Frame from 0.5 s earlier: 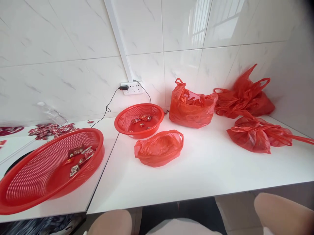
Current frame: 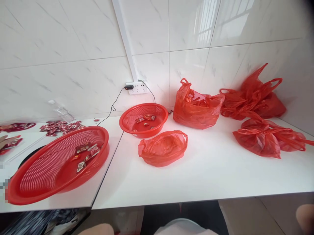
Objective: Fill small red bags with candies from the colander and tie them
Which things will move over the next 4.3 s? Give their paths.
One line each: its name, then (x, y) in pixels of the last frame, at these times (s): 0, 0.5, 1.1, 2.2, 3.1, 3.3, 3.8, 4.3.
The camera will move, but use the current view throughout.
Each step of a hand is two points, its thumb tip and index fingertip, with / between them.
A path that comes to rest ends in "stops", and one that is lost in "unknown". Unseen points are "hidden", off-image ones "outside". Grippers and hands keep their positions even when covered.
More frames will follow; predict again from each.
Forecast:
red plastic colander: (144, 120) (144, 120) (143, 116) (157, 110) (155, 107) (152, 105) (176, 112) (158, 107)

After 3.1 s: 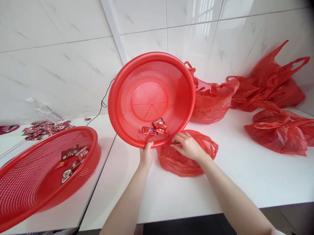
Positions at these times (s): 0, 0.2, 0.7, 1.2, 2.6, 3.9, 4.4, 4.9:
red plastic colander: (152, 100) (148, 98) (177, 105) (155, 100) (153, 101) (168, 90) (139, 99) outside
red plastic colander: (47, 176) (47, 176) (47, 176) (47, 176) (47, 176) (47, 176) (63, 160) (88, 146)
left hand: (153, 141)/(151, 134) (152, 141)/(149, 134) (162, 145)/(160, 140) (152, 141)/(149, 135) (154, 142)/(153, 137) (93, 152)/(87, 155) (107, 143)/(106, 144) unknown
right hand: (173, 144)/(173, 145) (173, 142)/(172, 141) (177, 134)/(176, 132) (181, 131)/(179, 131) (180, 137)/(180, 142) (190, 128)/(185, 126) (185, 131)/(178, 132) (100, 177)/(98, 177)

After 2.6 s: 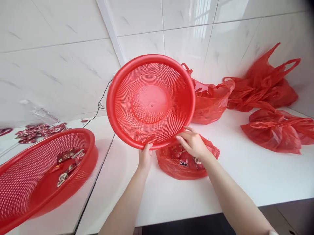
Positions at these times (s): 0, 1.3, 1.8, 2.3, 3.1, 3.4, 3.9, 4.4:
red plastic colander: (151, 102) (165, 92) (135, 101) outside (36, 182) stops
red plastic colander: (44, 179) (44, 179) (47, 173) (85, 149) (129, 121) stops
small red plastic bag: (187, 160) (187, 160) (187, 160) (187, 160) (187, 160) (186, 160) (187, 146) (189, 143)
left hand: (152, 143)/(152, 138) (90, 154)/(83, 157) (104, 145)/(103, 146) unknown
right hand: (178, 137)/(178, 143) (188, 128)/(183, 126) (182, 132)/(176, 133) (96, 179)/(94, 180) (128, 183)/(124, 185) (200, 147)/(199, 144) (216, 98)/(205, 93) (200, 103)/(192, 98)

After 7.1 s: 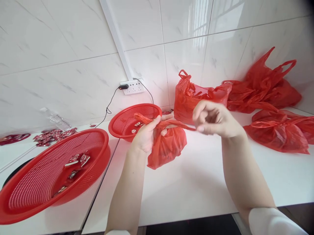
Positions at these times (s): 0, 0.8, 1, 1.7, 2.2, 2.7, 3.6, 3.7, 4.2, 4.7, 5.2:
small red plastic bag: (167, 144) (177, 142) (169, 144) (170, 136) (183, 149) (188, 150) (251, 126) stops
small red plastic bag: hidden hidden hidden hidden hidden hidden hidden (198, 97) (203, 77) (182, 123) (174, 124)
left hand: (163, 116)/(173, 117) (168, 125)/(170, 123) (173, 125)/(171, 120) (157, 114)/(167, 117) (166, 125)/(166, 130) (167, 124)/(166, 123) (160, 138)/(163, 135) (160, 138)/(163, 136) (165, 136)/(167, 134) (169, 126)/(170, 122) (164, 124)/(168, 123)
right hand: (197, 128)/(195, 119) (173, 138)/(162, 119) (175, 132)/(169, 131) (188, 110)/(190, 107) (196, 121)/(194, 121) (189, 141)/(189, 139) (199, 104)/(198, 103) (199, 101)/(198, 100) (212, 64)/(211, 68) (193, 101)/(192, 102) (202, 105)/(204, 107)

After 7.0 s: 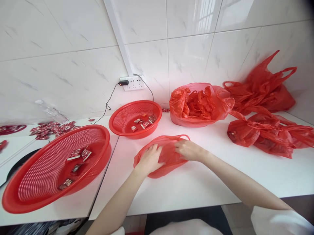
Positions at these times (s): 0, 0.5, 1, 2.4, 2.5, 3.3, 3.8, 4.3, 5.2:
red plastic colander: (135, 119) (135, 119) (135, 117) (137, 106) (133, 106) (149, 105) (136, 107) (130, 109) (140, 103)
red candy packet with white edge: hidden hidden (145, 120) (167, 132) (165, 133) (165, 143) (166, 149) stops
left hand: (163, 160)/(163, 147) (162, 154)/(163, 145) (141, 137)/(142, 134) (148, 141)/(148, 136) (148, 141)/(147, 136) (156, 146)/(157, 140) (147, 141)/(148, 137) (145, 140)/(146, 138) (152, 142)/(153, 138)
right hand: (180, 154)/(179, 153) (174, 159)/(169, 143) (178, 143)/(174, 139) (164, 132)/(165, 138) (164, 135)/(163, 138) (158, 143)/(152, 135) (163, 139)/(155, 134) (164, 135)/(159, 131) (158, 143)/(155, 141)

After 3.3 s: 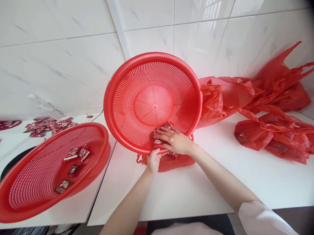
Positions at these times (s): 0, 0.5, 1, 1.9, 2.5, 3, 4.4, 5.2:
red plastic colander: (153, 103) (138, 105) (131, 107) (143, 101) (138, 102) (159, 102) (138, 99) (127, 86)
red candy packet with white edge: (170, 145) (171, 152) (171, 152) (171, 152) hidden hidden hidden hidden
dark red candy packet: (154, 124) (155, 126) (151, 125) (159, 126) (154, 125) (166, 128) (172, 135) (177, 154)
left hand: (160, 147)/(160, 141) (149, 142)/(150, 137) (147, 141)/(148, 138) (155, 143)/(156, 139) (151, 141)/(151, 136) (161, 147)/(160, 137) (151, 143)/(151, 140) (145, 140)/(146, 135)
right hand: (161, 145)/(154, 136) (167, 140)/(159, 135) (168, 136)/(163, 132) (162, 145)/(158, 142) (173, 139)/(162, 137) (167, 136)/(164, 126) (171, 137)/(178, 139) (170, 124)/(168, 126)

